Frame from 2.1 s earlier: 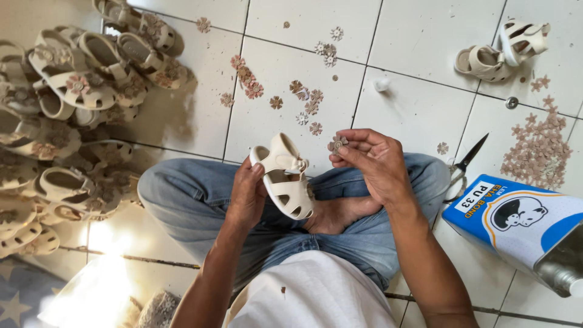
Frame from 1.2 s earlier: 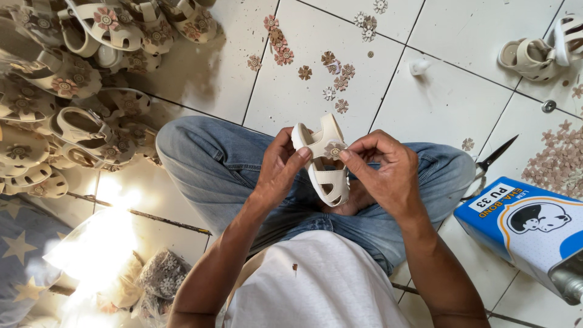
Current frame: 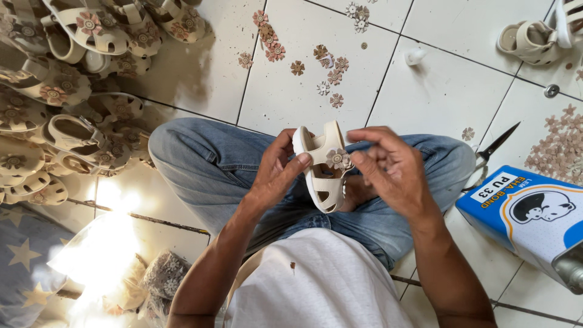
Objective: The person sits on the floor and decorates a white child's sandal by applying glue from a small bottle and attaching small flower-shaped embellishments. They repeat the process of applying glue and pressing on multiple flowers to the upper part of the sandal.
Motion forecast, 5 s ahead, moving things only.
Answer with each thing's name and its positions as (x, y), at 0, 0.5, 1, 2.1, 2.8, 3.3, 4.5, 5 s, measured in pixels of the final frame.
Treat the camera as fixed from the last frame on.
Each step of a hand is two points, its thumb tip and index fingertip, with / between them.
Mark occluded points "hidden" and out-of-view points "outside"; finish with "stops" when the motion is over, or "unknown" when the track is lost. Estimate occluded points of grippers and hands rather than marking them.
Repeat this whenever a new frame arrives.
white child's sandal: (322, 167) (326, 176) (324, 178) (330, 176) (323, 168) (325, 166) (328, 168) (320, 155)
taupe flower embellishment: (337, 159) (341, 173) (341, 175) (346, 171) (337, 161) (341, 156) (343, 160) (330, 142)
left hand: (308, 156)/(311, 137) (317, 169)/(317, 147) (315, 164)/(319, 149) (323, 165)/(322, 148) (312, 152)/(315, 138) (313, 147)/(318, 138) (320, 156)/(323, 137) (303, 134)/(318, 124)
right hand: (354, 157)/(351, 139) (342, 174)/(336, 168) (344, 183)/(339, 173) (349, 172)/(336, 170) (358, 162)/(359, 145) (349, 166)/(357, 159) (342, 162)/(338, 153) (347, 149)/(347, 130)

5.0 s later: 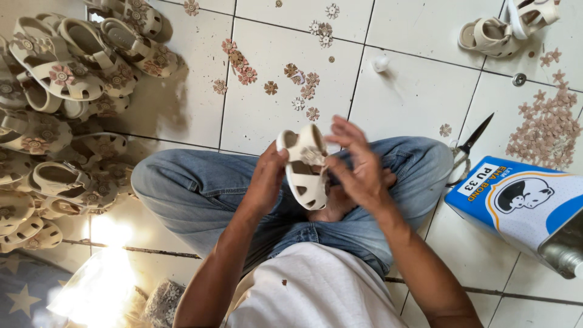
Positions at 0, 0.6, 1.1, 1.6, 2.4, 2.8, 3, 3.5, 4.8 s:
white child's sandal: (304, 169) (285, 152) (292, 149) (297, 147) (293, 147) (296, 146) (296, 146) (299, 147) (300, 150)
small white glue bottle: (381, 65) (384, 68) (363, 160) (325, 195) (357, 208) (352, 210) (350, 211) (349, 216) (354, 210)
taupe flower embellishment: (312, 155) (269, 138) (274, 136) (279, 136) hidden hidden hidden hidden hidden
left hand: (284, 150)/(299, 138) (259, 127)/(294, 126) (259, 126)/(302, 128) (260, 130)/(298, 123) (257, 130)/(287, 117) (260, 126)/(293, 115) (261, 126)/(292, 114) (262, 126)/(298, 117) (264, 130)/(296, 119)
right hand: (327, 160)/(326, 142) (372, 63)/(389, 62) (373, 168)/(367, 155) (342, 200)/(335, 183) (372, 206)/(385, 195) (369, 207)/(384, 195) (369, 206)/(381, 195) (370, 207)/(381, 201) (374, 206)/(386, 196)

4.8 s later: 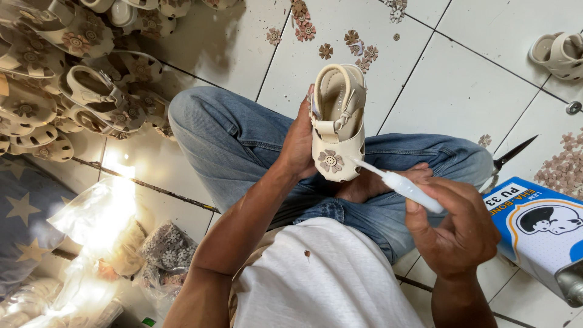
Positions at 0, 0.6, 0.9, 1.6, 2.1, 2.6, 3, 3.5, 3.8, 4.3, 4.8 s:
white child's sandal: (338, 124) (336, 125) (333, 125) (297, 117) (275, 116) (282, 115) (292, 118) (317, 122) (322, 124) stops
small white glue bottle: (407, 190) (407, 192) (407, 192) (443, 134) (447, 64) stops
small pinkish-beige flower embellishment: (362, 89) (362, 89) (362, 89) (362, 89) (362, 89) (362, 89) (360, 91) (356, 151) (347, 157) stops
left hand: (308, 94)/(341, 91) (306, 94)/(342, 92) (305, 95)/(338, 92) (285, 99)/(308, 93) (263, 99)/(289, 98) (263, 96)/(291, 96) (267, 96)/(302, 97) (289, 97)/(325, 96) (294, 96)/(332, 101) stops
right hand: (411, 194)/(428, 186) (409, 196)/(427, 188) (406, 198)/(424, 189) (432, 140)/(441, 129) (427, 62)/(444, 63) (369, 90)/(376, 79) (355, 91)/(360, 87) (363, 154)/(360, 148) (358, 157)/(354, 153) (354, 158)/(354, 156) (350, 158)/(354, 157)

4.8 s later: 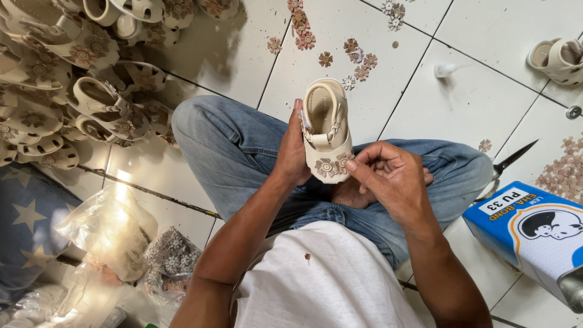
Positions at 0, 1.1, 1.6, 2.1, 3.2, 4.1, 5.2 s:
white child's sandal: (327, 131) (334, 143) (335, 155) (337, 177) (337, 174) (323, 141) (324, 111)
small white glue bottle: (443, 70) (443, 70) (443, 70) (443, 70) (443, 70) (443, 70) (425, 107)
small pinkish-beige flower embellishment: (343, 163) (348, 174) (344, 184) hidden hidden (330, 167) (369, 120)
left hand: (295, 105)/(332, 106) (312, 109)/(339, 118) (327, 116)/(346, 138) (344, 137)/(354, 166) (348, 136)/(346, 166) (309, 108)/(338, 116) (312, 126)/(319, 98)
right hand: (351, 164)/(354, 162) (344, 176)/(355, 148) (340, 186)/(347, 172) (326, 211)/(327, 207) (326, 204)/(327, 205) (340, 182)/(340, 168) (410, 109)/(417, 102)

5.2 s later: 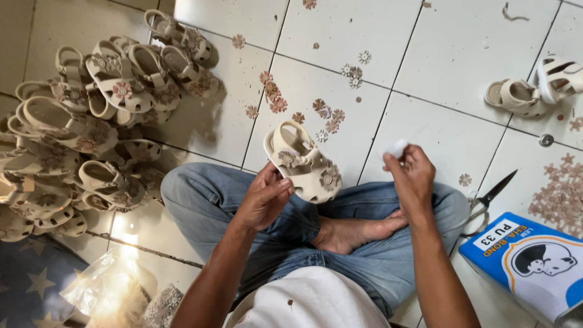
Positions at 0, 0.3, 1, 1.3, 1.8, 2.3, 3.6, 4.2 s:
white child's sandal: (302, 163) (302, 160) (306, 162) (306, 162) (310, 163) (313, 162) (312, 167) (290, 161)
small white glue bottle: (396, 150) (400, 206) (372, 218) (368, 217) (373, 218) (384, 221) (383, 222) (411, 190)
taupe flower embellishment: (290, 159) (292, 159) (297, 160) (298, 160) (303, 161) (303, 158) (302, 165) (275, 159)
small pinkish-beige flower embellishment: (334, 173) (338, 161) hidden hidden hidden hidden hidden (325, 158)
left hand: (291, 178)/(298, 151) (296, 184)/(292, 148) (299, 189)/(296, 150) (300, 189)/(297, 151) (305, 190)/(302, 150) (304, 189)/(304, 151) (305, 195)/(303, 155) (282, 186)/(278, 154)
right hand: (386, 152)/(393, 144) (407, 212)/(413, 195) (384, 221)/(393, 204) (380, 220)/(390, 204) (387, 223)/(394, 206) (396, 222)/(405, 212) (391, 224)/(402, 212) (415, 196)/(420, 181)

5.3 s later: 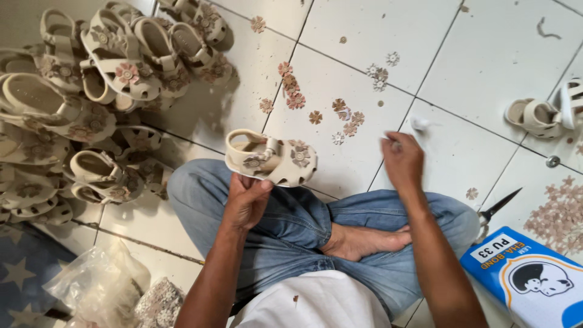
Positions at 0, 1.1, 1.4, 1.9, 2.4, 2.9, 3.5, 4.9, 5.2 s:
white child's sandal: (271, 159) (294, 156) (302, 162) (304, 172) (307, 173) (316, 177) (340, 187) (346, 196) (342, 187)
taupe flower embellishment: (254, 163) (278, 157) (289, 164) (293, 176) (298, 180) (314, 166) (346, 187) (356, 196) (341, 166)
small pinkish-beige flower embellishment: (300, 147) (325, 145) (336, 152) (342, 163) hidden hidden hidden hidden (352, 215)
pink flower embellishment: (295, 100) (358, 161) (333, 199) (331, 200) (336, 199) (332, 210) (325, 226) (330, 223) (329, 209)
left hand: (269, 183)/(256, 146) (292, 183)/(281, 145) (302, 191)/(288, 149) (306, 203)/(296, 157) (308, 204)/(301, 160) (303, 196)/(311, 162) (313, 174)/(331, 186) (331, 179)/(347, 187) (313, 167)/(345, 174)
right hand: (381, 136)/(385, 128) (366, 163)/(365, 155) (344, 198)/(343, 188) (337, 194)/(342, 189) (343, 193)/(347, 190) (365, 199)/(367, 194) (325, 220)/(335, 213) (334, 221)/(336, 221) (365, 220)/(369, 203)

